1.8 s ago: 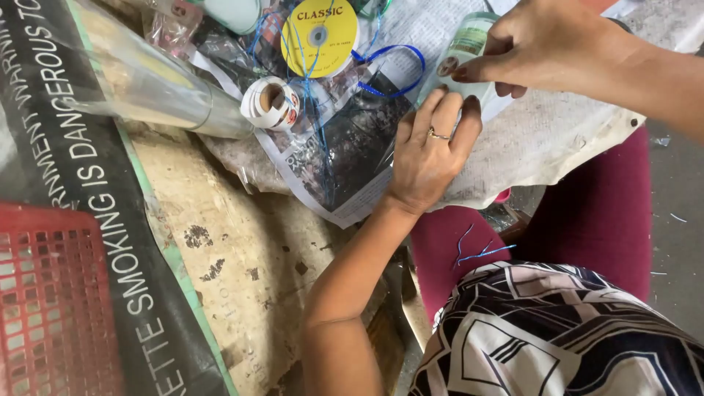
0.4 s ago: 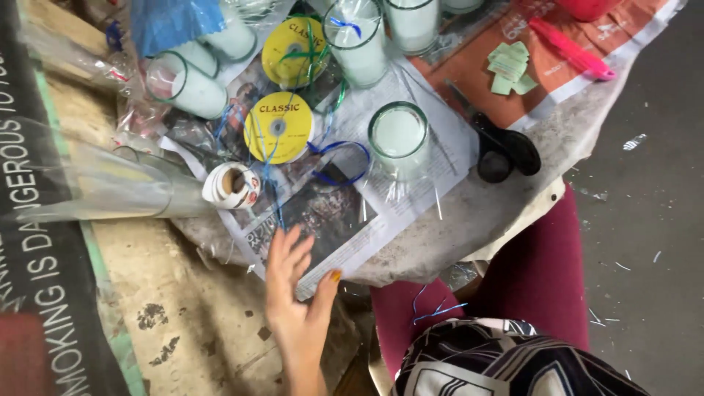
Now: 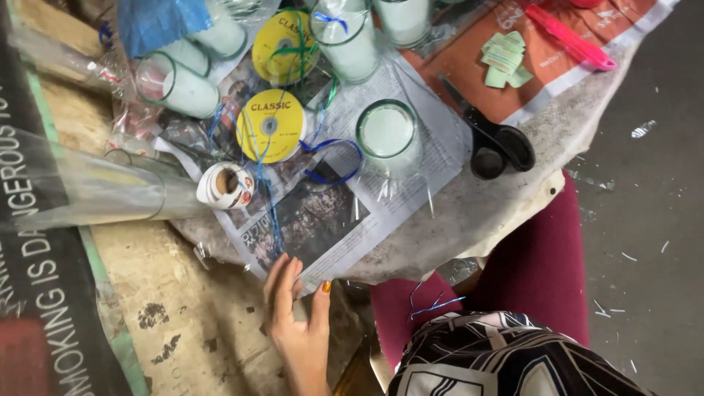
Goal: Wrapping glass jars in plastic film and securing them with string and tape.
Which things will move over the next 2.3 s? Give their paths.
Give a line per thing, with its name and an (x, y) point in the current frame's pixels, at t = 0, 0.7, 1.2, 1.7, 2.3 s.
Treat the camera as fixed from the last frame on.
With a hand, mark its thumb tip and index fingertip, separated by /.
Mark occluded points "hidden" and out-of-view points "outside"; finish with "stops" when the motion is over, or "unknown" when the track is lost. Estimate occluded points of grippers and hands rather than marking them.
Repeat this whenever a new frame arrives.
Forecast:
clear plastic film wrap: (394, 181) (394, 181) (394, 181) (389, 137) (402, 130)
left hand: (320, 285)/(295, 261) (330, 272)/(311, 251) (340, 202)/(313, 165) (408, 151)/(360, 100) (412, 164)/(345, 106)

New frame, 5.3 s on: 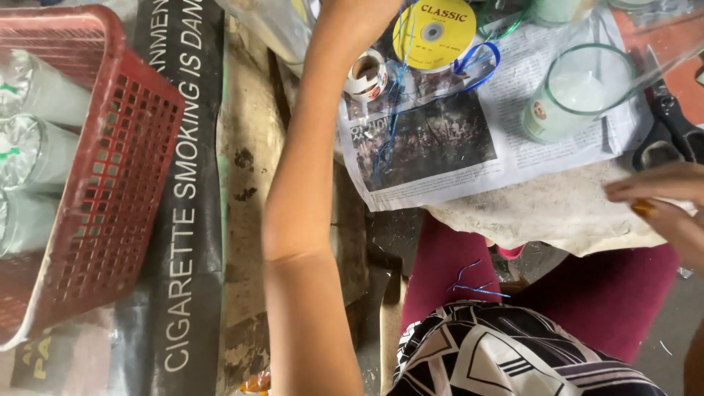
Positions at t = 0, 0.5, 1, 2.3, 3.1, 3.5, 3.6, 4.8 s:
glass candle jar: (576, 92) (576, 92) (576, 92) (607, 106) (621, 94) (623, 99) (621, 102) (663, 127)
clear plastic film wrap: (605, 61) (609, 59) (612, 57) (572, 104) (558, 107) (550, 102) (548, 100) (536, 122)
thin blue string: hidden hidden hidden (668, 34) (668, 75) (629, 88) (631, 91) hidden
right hand: (644, 204)/(621, 193) (554, 193)/(539, 172) outside (604, 127)/(643, 106) (666, 94)/(660, 97) (667, 92)/(640, 99) (667, 102)/(636, 114) (703, 128)/(658, 146)

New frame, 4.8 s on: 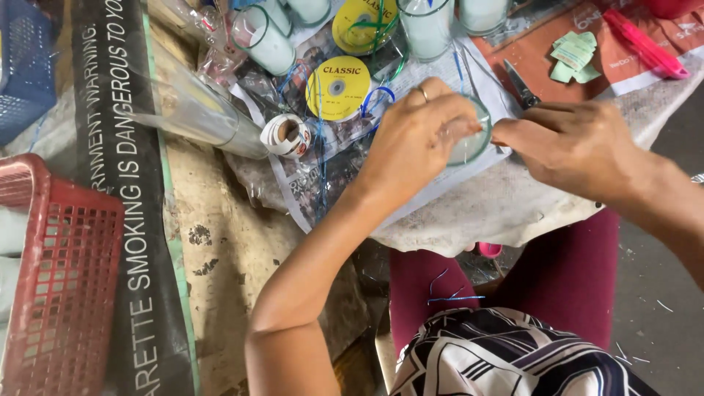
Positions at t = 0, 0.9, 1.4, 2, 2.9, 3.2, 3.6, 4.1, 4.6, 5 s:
glass candle jar: (468, 134) (598, 160) (478, 208) (451, 131) (449, 116) (434, 122) stops
clear plastic film wrap: (456, 130) (546, 196) (472, 239) (438, 136) (444, 111) (440, 103) (454, 98) (454, 102) (455, 106) (455, 111)
thin blue string: hidden hidden (518, 168) (442, 97) (489, 105) (479, 76) hidden hidden hidden hidden
left hand: (462, 127)/(472, 130) (545, 209)/(593, 163) (465, 205)/(470, 209) (458, 123)/(450, 120) (456, 136)/(432, 118) (426, 97)/(429, 105) (452, 82)/(435, 79) (449, 76)/(428, 72) (425, 120)/(437, 112) (416, 123)/(416, 126)
right hand: (535, 117)/(507, 139) (508, 238)/(510, 237) (475, 169)/(475, 162) (460, 91)/(459, 101) (493, 93)/(490, 110) (482, 58)/(487, 79) (473, 107)/(466, 119) (471, 139)/(459, 142) (452, 129)/(444, 136) (421, 108)/(426, 109)

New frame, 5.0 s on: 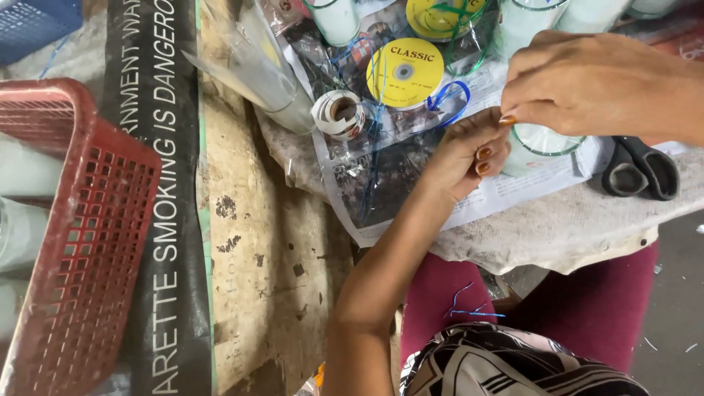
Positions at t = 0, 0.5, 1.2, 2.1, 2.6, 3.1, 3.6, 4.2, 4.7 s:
black-handled scissors: (636, 163) (636, 163) (636, 163) (636, 163) (636, 163) (636, 163) (625, 143) (635, 268) (571, 185)
thin blue string: hidden (537, 128) (533, 124) (548, 113) (522, 125) (530, 133) (541, 113) (536, 129) (530, 136)
left hand: (505, 128)/(506, 131) (527, 123)/(529, 123) (516, 120)/(520, 118) (502, 137)/(497, 146) (498, 113)/(495, 129) (529, 168)/(533, 173) (523, 104)/(532, 94) (510, 138)/(511, 146) (514, 145)/(512, 155)
right hand: (514, 112)/(515, 115) (538, 95)/(537, 106) (545, 77)/(525, 86) (583, 78)/(584, 87) (535, 64)/(551, 86) (509, 78)/(529, 90) (626, 177)/(643, 152) (606, 247)/(576, 263) (602, 207)/(536, 191)

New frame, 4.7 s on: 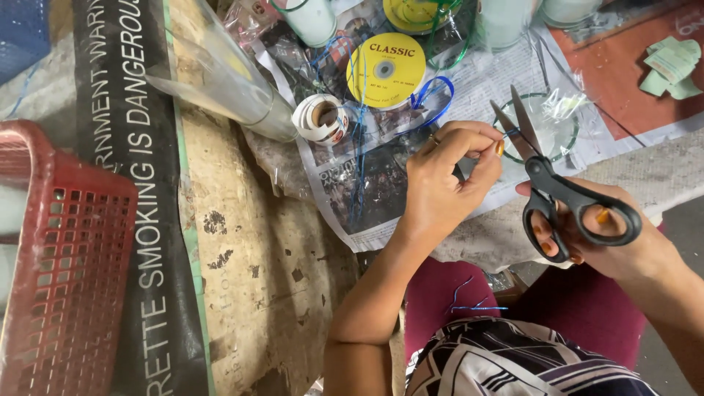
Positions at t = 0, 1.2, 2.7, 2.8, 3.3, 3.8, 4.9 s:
black-handled scissors: (552, 185) hidden (654, 127) stops
yellow spool of blue ribbon: (385, 70) (385, 70) (400, 60) (398, 58) (365, 47) (362, 56) (362, 56)
thin blue string: (510, 133) (533, 116) (533, 116) (533, 116) (533, 116) (533, 116) hidden
shiny blue ribbon: (433, 98) (433, 98) (435, 114) (440, 121) (523, 183) (519, 178) (547, 100)
left hand: (491, 147)/(488, 158) (317, 199)/(303, 179) (381, 71)/(388, 91) (382, 66)/(388, 77) (397, 70)/(403, 66) (476, 193)/(481, 174) (526, 128)/(545, 138)
right hand: (585, 207)/(520, 188) (601, 202)/(590, 170) (444, 136)/(436, 143) (450, 146)/(441, 151) (538, 218)/(532, 208) (589, 175)/(583, 168) (552, 83)/(556, 90)

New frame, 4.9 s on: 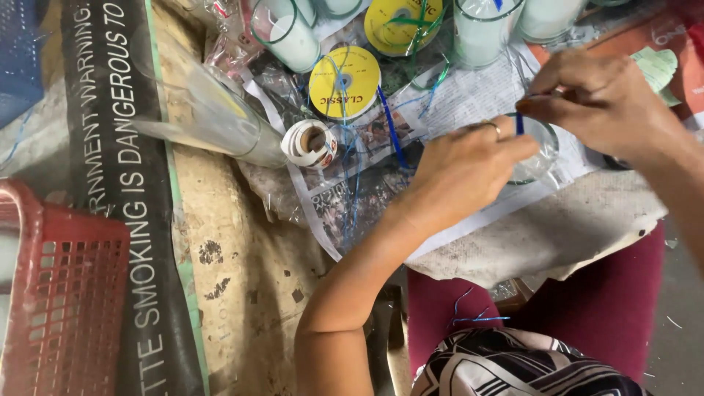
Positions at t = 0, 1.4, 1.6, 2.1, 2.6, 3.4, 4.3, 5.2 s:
black-handled scissors: (616, 161) (616, 161) (616, 161) (616, 161) (616, 161) (616, 161) (599, 138) (533, 237)
shiny blue ribbon: (519, 123) (500, 119) (494, 123) (501, 121) (503, 126) (503, 111) (498, 138) (490, 146)
left hand: (501, 151)/(520, 160) (501, 145)/(496, 146) (486, 147)/(484, 138) (490, 148)/(499, 127) (489, 141)/(491, 142) (489, 162)/(492, 161) (526, 188)/(505, 106) (476, 146)/(466, 154)
right hand: (524, 105)/(528, 111) (515, 135)/(514, 131) (517, 133)/(507, 131) (517, 127)/(513, 113) (512, 118)/(500, 114) (502, 123)/(501, 94) (616, 144)/(612, 123) (566, 245)/(514, 220)

